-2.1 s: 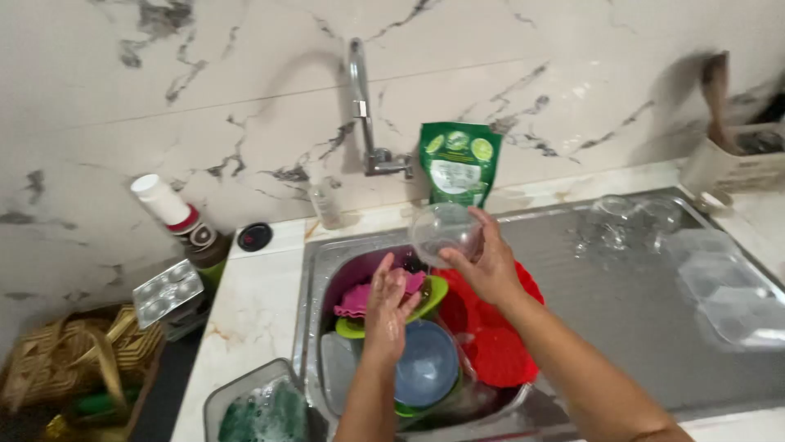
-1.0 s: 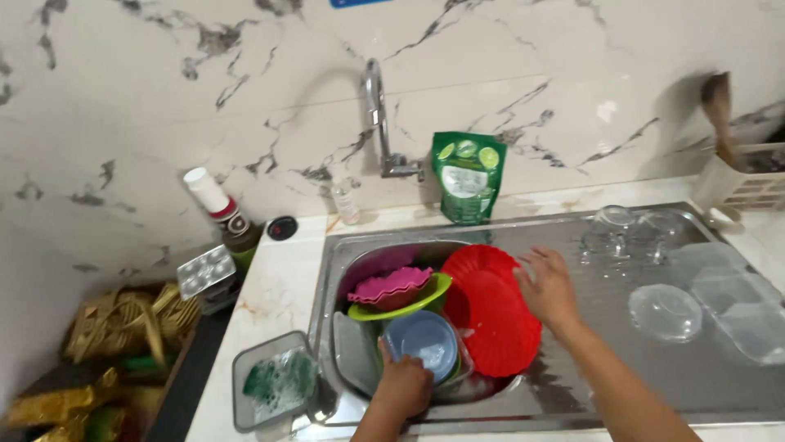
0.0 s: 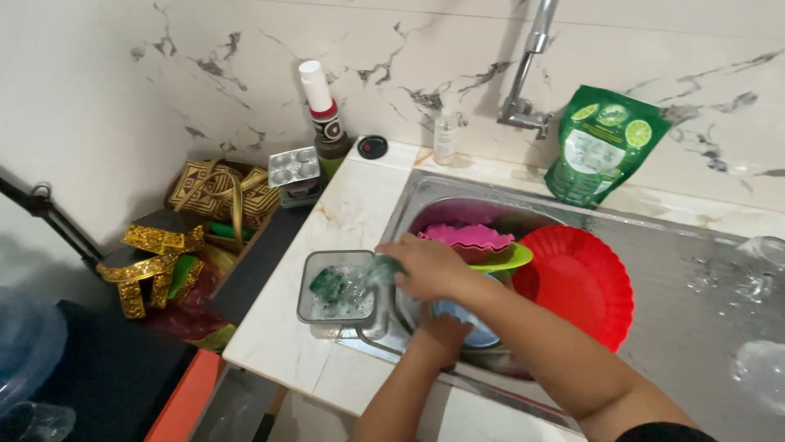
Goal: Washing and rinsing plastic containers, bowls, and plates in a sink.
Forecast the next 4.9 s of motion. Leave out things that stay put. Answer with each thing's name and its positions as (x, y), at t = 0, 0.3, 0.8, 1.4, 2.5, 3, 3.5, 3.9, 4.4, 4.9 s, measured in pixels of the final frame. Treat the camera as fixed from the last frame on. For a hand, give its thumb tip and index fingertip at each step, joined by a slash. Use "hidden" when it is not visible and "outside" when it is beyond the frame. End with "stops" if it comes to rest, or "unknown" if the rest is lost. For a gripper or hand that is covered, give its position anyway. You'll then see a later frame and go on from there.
small clear plastic cup: hidden hidden hidden (502, 287) (486, 279) (496, 279) (503, 277) (482, 270) (482, 266) (486, 278)
green and yellow sponge: (385, 269) (511, 266) (534, 277) (528, 258) (494, 263) (504, 254) (515, 244) (496, 247) (495, 284) (490, 280)
left hand: (452, 351)/(466, 328) (451, 341)/(452, 338) (477, 340)/(473, 334) (494, 285)/(498, 275) (494, 282)/(497, 271) (495, 283)/(502, 268) (495, 284)/(502, 275) (481, 271)/(488, 257) (463, 262)/(486, 255) (466, 277)/(494, 261)
right hand: (402, 279)/(380, 250) (523, 268)/(504, 250) (548, 273)/(528, 260) (521, 267)/(524, 250) (491, 260)/(493, 246) (507, 249)/(507, 236) (517, 248)/(513, 238) (495, 260)/(498, 234) (488, 288)/(486, 271) (477, 296)/(469, 281)

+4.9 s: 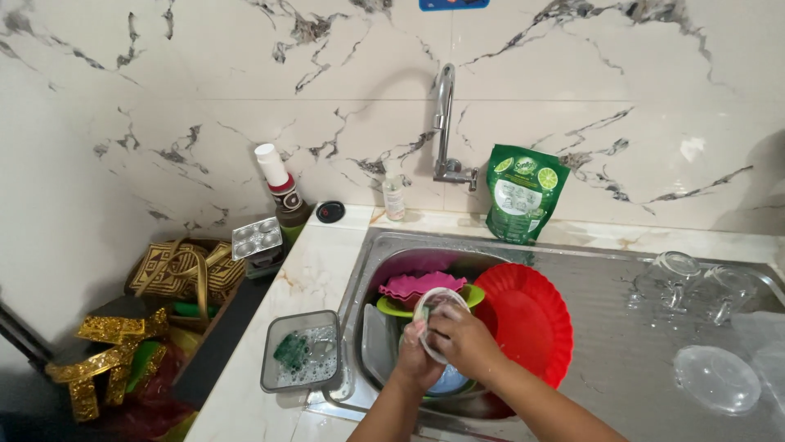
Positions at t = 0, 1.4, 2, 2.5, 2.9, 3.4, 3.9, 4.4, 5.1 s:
small clear plastic cup: (439, 320) (439, 317) (445, 316) (445, 316) (440, 316) (435, 317) (444, 311) (448, 275) (433, 264)
green and yellow sponge: (439, 322) (442, 314) (442, 318) (441, 321) (395, 318) (319, 343) stops
left hand: (420, 322)/(446, 304) (429, 317)/(440, 290) (424, 315)/(446, 297) (428, 310)/(444, 290) (420, 321)/(436, 305) (397, 310)/(425, 298) (396, 278)/(438, 266) (408, 265)/(440, 254) (410, 250)/(419, 232)
right hand: (433, 339)/(424, 325) (448, 323)/(445, 308) (441, 327)/(437, 316) (443, 320)/(438, 306) (395, 321)/(395, 311) (355, 299)/(352, 292) (466, 197)/(482, 167) (463, 193)/(471, 173) (413, 247)/(414, 240)

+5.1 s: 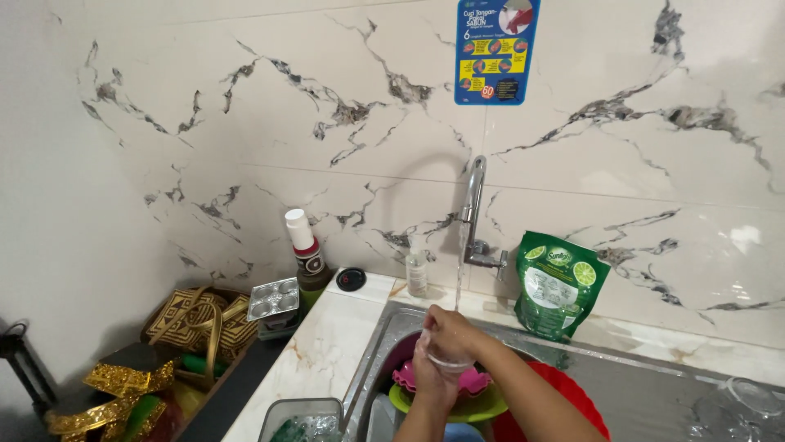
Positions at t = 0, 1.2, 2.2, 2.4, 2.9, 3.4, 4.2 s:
small clear plastic cup: (449, 351) (450, 339) (450, 339) (452, 342) (455, 348) (463, 350) (468, 338)
left hand: (425, 334)/(436, 315) (432, 338)/(442, 332) (428, 327)/(440, 335) (425, 331)/(449, 329) (436, 331)/(434, 323) (458, 328)/(467, 337) (456, 345)/(461, 337)
right hand: (430, 329)/(431, 321) (453, 369)/(449, 364) (441, 302)/(455, 307) (438, 316)/(452, 312) (467, 335)/(463, 335) (459, 352)/(462, 326) (482, 307)/(487, 293)

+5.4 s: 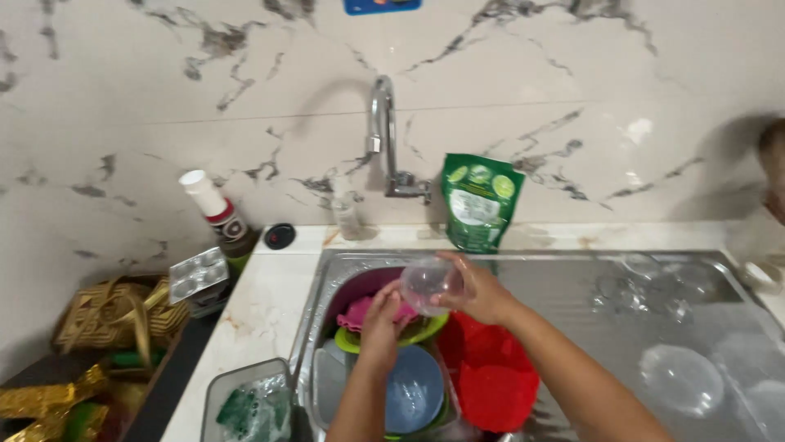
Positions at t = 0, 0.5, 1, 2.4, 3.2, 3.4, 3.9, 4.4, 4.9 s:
small clear plastic cup: (430, 285) (693, 359) stops
green and yellow sponge: (270, 409) (270, 409) (270, 409) (358, 329) (427, 297) (411, 327) (431, 284) (405, 335) (411, 324)
white slotted plastic tray: hidden hidden hidden (393, 370) (431, 348) (416, 346) (432, 340) (415, 338) (419, 346)
left hand: (394, 294)/(400, 284) (414, 429)/(434, 402) (417, 422)/(407, 413) (387, 377)/(387, 356) (434, 383)/(435, 316) (422, 377)/(422, 317) (429, 373)/(431, 321) (419, 352)/(425, 327) (415, 356)/(425, 331)
right hand: (433, 309)/(437, 263) (688, 357)/(741, 353) (563, 338)/(584, 310) (371, 328)/(360, 310) (432, 307)/(433, 298) (410, 336)/(423, 325) (432, 291)/(437, 292) (406, 335)/(419, 322) (406, 332)/(420, 292)

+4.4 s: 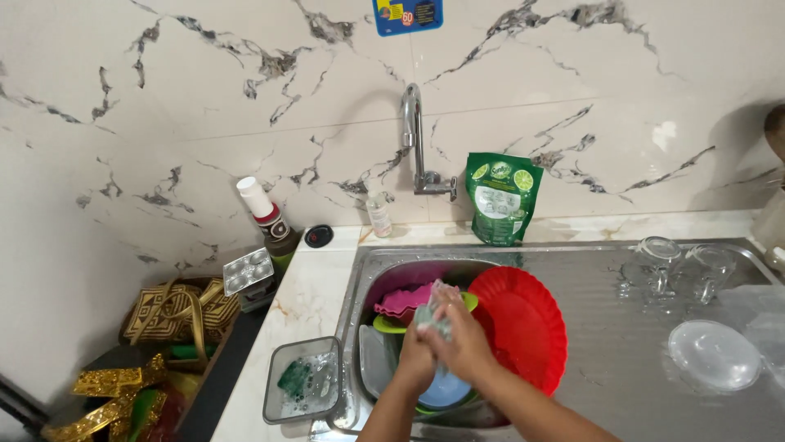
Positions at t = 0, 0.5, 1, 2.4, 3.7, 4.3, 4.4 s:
green and yellow sponge: (430, 319) (435, 310) (451, 282) (454, 282) (433, 301) (478, 288) (462, 308)
white slotted plastic tray: (439, 322) (444, 329) (447, 327) (445, 314) (443, 333) (439, 303) (427, 307)
left hand: (443, 334)/(448, 312) (440, 338)/(448, 316) (439, 351)/(450, 320) (443, 337)/(445, 320) (428, 324)/(440, 307) (403, 312)/(412, 297) (398, 314)/(418, 307)
right hand: (431, 316)/(443, 305) (431, 314)/(443, 279) (450, 288)/(459, 283) (457, 281)/(456, 259) (428, 308)/(428, 286) (462, 285)/(459, 285) (450, 307)/(454, 293)

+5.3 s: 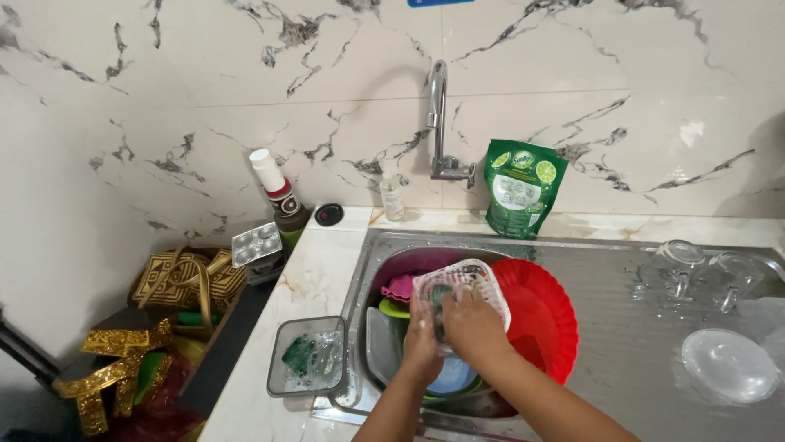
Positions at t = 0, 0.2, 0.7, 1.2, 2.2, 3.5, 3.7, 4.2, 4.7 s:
green and yellow sponge: (443, 304) (436, 290) (449, 286) (451, 275) (436, 317) (459, 295) (439, 323) (466, 311) (412, 305)
white slotted plastic tray: (461, 300) (470, 302) (446, 298) (445, 297) (443, 290) (448, 306) (465, 313) (452, 328) (445, 353)
left hand: (423, 301)/(423, 281) (424, 299)/(434, 285) (417, 298)/(421, 277) (418, 302)/(419, 283) (418, 299)/(414, 283) (438, 326)/(431, 294) (444, 338)/(435, 293) (444, 348)/(436, 306) (443, 347)/(445, 319)
right hand: (449, 316)/(448, 301) (439, 306)/(438, 287) (457, 307)/(450, 285) (449, 308)/(443, 288) (446, 333)/(434, 317) (461, 318)/(456, 298) (444, 338)/(441, 316) (479, 325)/(471, 305) (416, 317)/(416, 300)

